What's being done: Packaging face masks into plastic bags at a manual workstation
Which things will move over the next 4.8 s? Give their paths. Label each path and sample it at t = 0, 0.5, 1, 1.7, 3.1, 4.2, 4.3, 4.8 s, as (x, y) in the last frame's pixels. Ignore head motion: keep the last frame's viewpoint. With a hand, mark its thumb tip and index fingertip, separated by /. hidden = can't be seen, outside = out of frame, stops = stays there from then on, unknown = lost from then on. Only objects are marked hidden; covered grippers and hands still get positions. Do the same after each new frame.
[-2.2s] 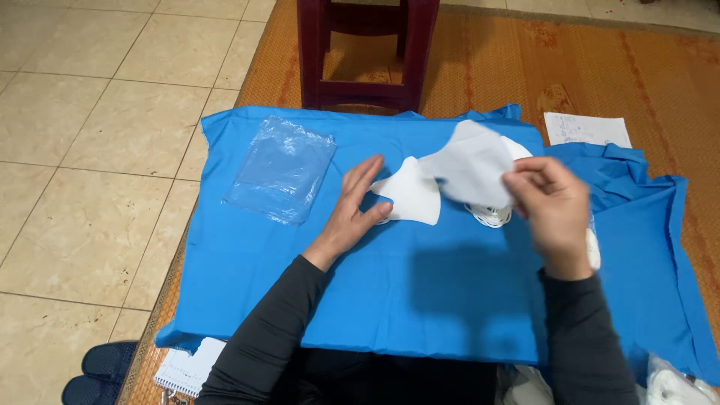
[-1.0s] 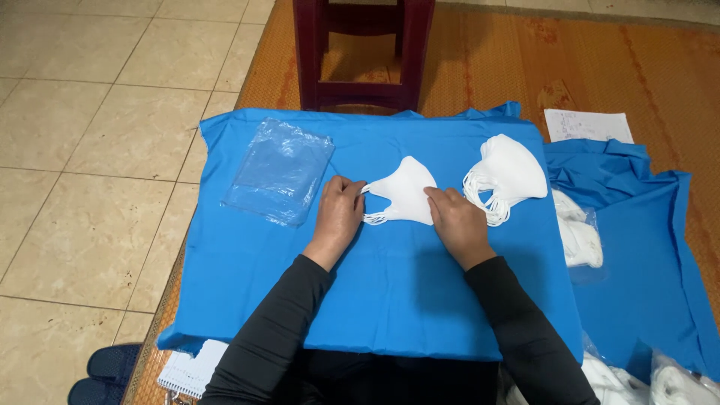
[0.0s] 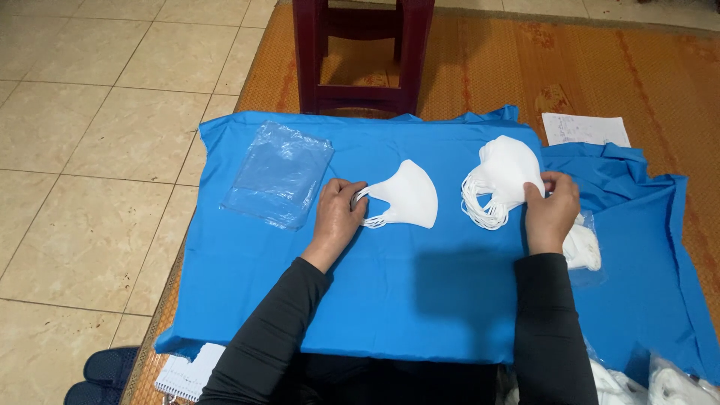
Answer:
white face mask: (510, 170) (510, 169) (512, 168) (441, 175) (404, 190) stops
left hand: (363, 200)/(363, 186) (363, 199)/(363, 186) (364, 200)/(363, 186) (393, 216)/(385, 169) (361, 200)/(365, 183) (369, 202)/(363, 182) (369, 202)/(363, 182) (376, 203)/(363, 177)
right hand: (529, 185)/(544, 177) (535, 186)/(546, 172) (542, 184)/(551, 172) (480, 194)/(485, 177) (478, 185)/(477, 173) (534, 182)/(544, 174) (536, 182)/(545, 172) (544, 174)/(547, 171)

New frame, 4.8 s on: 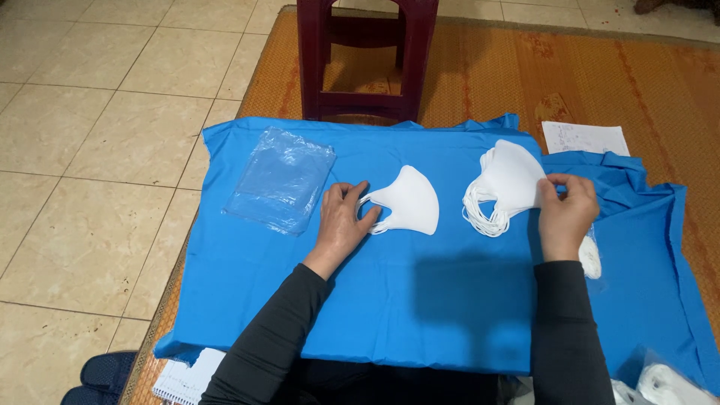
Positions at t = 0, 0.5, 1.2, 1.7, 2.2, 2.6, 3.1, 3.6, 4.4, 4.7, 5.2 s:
white face mask: (513, 177) (442, 190) (409, 200) (409, 200) (411, 200) (411, 200) (411, 200) (411, 200) hidden hidden hidden
white face mask: hidden (511, 178) (511, 178) (511, 178) (511, 178) (508, 181) (509, 179) (505, 167) (417, 194) (416, 199) (416, 200)
left hand: (378, 209)/(365, 182) (395, 220)/(385, 173) (363, 206)/(364, 189) (366, 208)/(364, 192) (369, 204)/(363, 187) (369, 204)/(363, 187) (368, 204)/(363, 186) (381, 203)/(373, 176) (365, 202)/(368, 183) (364, 205)/(367, 189) (360, 208)/(366, 195)
right hand: (545, 181)/(548, 179) (482, 195)/(486, 183) (434, 210)/(431, 193) (438, 211)/(434, 200) (525, 184)/(550, 168) (522, 186)/(540, 175) (534, 181)/(541, 179) (539, 171)/(538, 165) (443, 203)/(443, 183) (439, 208)/(435, 191) (435, 210)/(430, 198)

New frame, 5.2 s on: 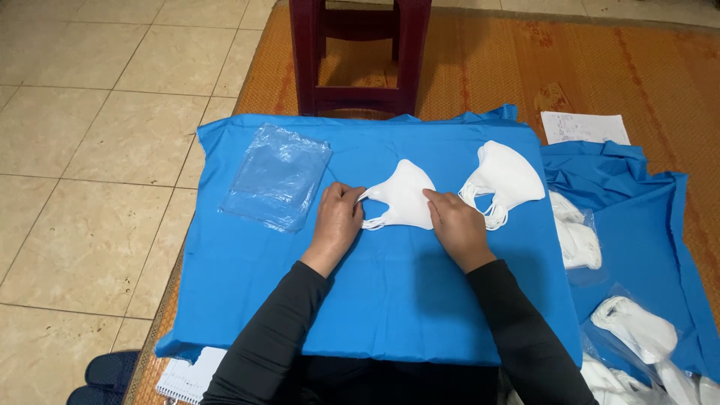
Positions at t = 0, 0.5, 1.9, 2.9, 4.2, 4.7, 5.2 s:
white face mask: (509, 175) (509, 175) (506, 172) (414, 180) (410, 195) stops
left hand: (356, 204)/(362, 190) (365, 206)/(362, 188) (367, 205)/(363, 187) (373, 200)/(371, 172) (364, 205)/(360, 186) stops
right hand: (431, 204)/(426, 192) (495, 180)/(500, 163) (530, 186)/(539, 174) (444, 201)/(450, 172) (457, 199)/(455, 181) (522, 183)/(544, 160) (518, 183)/(538, 167)

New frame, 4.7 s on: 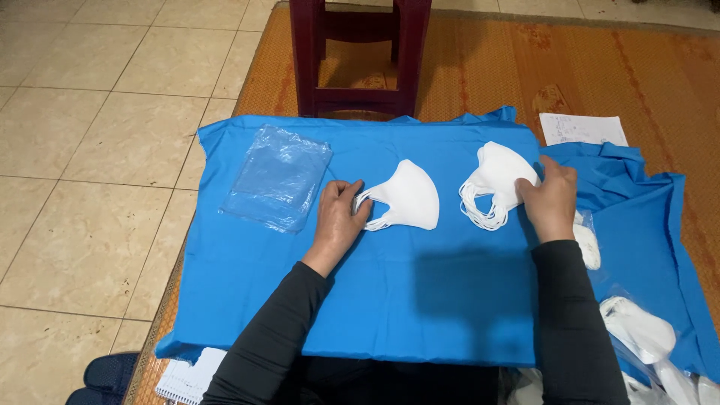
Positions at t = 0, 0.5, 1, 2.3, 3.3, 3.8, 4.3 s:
white face mask: (504, 174) (504, 174) (506, 173) (502, 158) (407, 196) stops
right hand: (522, 184)/(543, 161) (517, 184)/(537, 167) (517, 184)/(537, 163) (538, 165)/(540, 163) (435, 205)/(429, 185) (433, 207)/(426, 193) (516, 180)/(535, 159)

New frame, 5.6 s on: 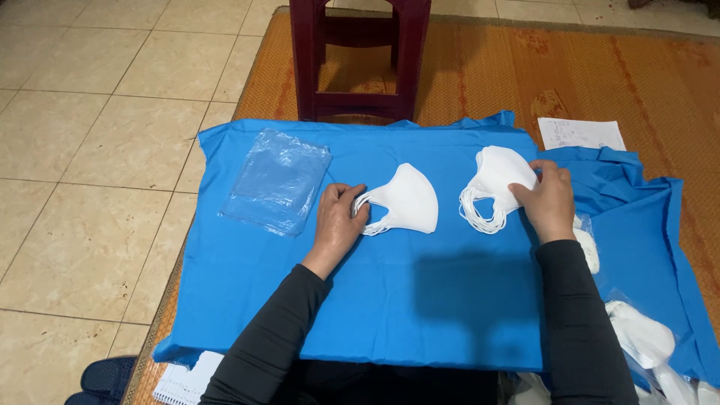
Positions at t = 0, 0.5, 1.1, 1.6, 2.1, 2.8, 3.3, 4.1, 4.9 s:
white face mask: (503, 178) (498, 167) (411, 189) (402, 196) (406, 198) (409, 206) stops
white face mask: hidden (503, 184) (503, 184) (503, 184) (503, 184) (503, 184) (501, 178) (499, 176) (413, 186)
left hand: (365, 207)/(362, 188) (372, 204)/(365, 180) (366, 201)/(365, 177) (363, 206)/(365, 188) (360, 211)/(365, 193) (366, 205)/(361, 186) (366, 204)/(362, 186) (366, 205)/(362, 186) (367, 200)/(364, 172)
right hand: (516, 186)/(536, 168) (532, 165)/(532, 163) (444, 199)/(445, 178) (435, 203)/(427, 189) (434, 210)/(422, 199) (521, 190)/(546, 172) (515, 192)/(538, 177) (531, 182)/(535, 182) (445, 199)/(448, 174)

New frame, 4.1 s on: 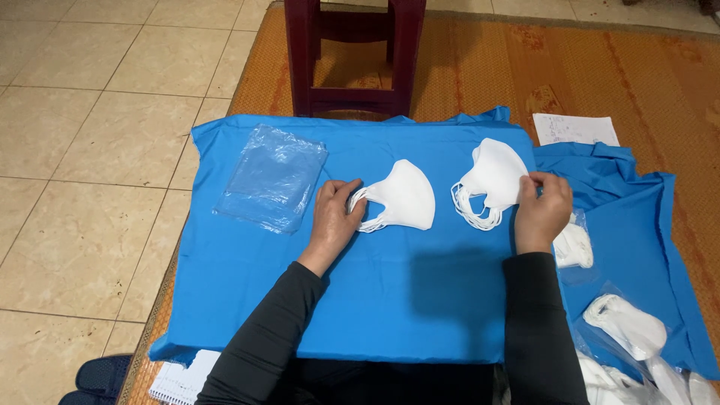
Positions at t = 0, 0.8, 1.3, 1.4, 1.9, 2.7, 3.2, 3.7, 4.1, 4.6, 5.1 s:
white face mask: (496, 172) (410, 182) (403, 193) (403, 194) (407, 194) (407, 194) (407, 194) (407, 194) hidden hidden hidden
white face mask: hidden (499, 171) (499, 171) (499, 171) (499, 171) (494, 171) (479, 164) (411, 187) (407, 191) stops
left hand: (363, 201)/(359, 183) (365, 196)/(361, 169) (359, 204)/(360, 184) (362, 207)/(359, 187) (366, 205)/(358, 184) (370, 201)/(359, 181) (378, 203)/(365, 176) (372, 203)/(368, 172) (363, 196)/(365, 175) (358, 199)/(362, 183) (360, 207)/(362, 189)
right hand: (527, 178)/(532, 178) (442, 195)/(445, 170) (430, 201)/(422, 184) (430, 202)/(420, 189) (489, 182)/(489, 170) (505, 190)/(526, 174) (509, 177)/(513, 165) (437, 206)/(441, 166) (433, 202)/(426, 188) (429, 205)/(420, 190) (429, 208)/(420, 196)

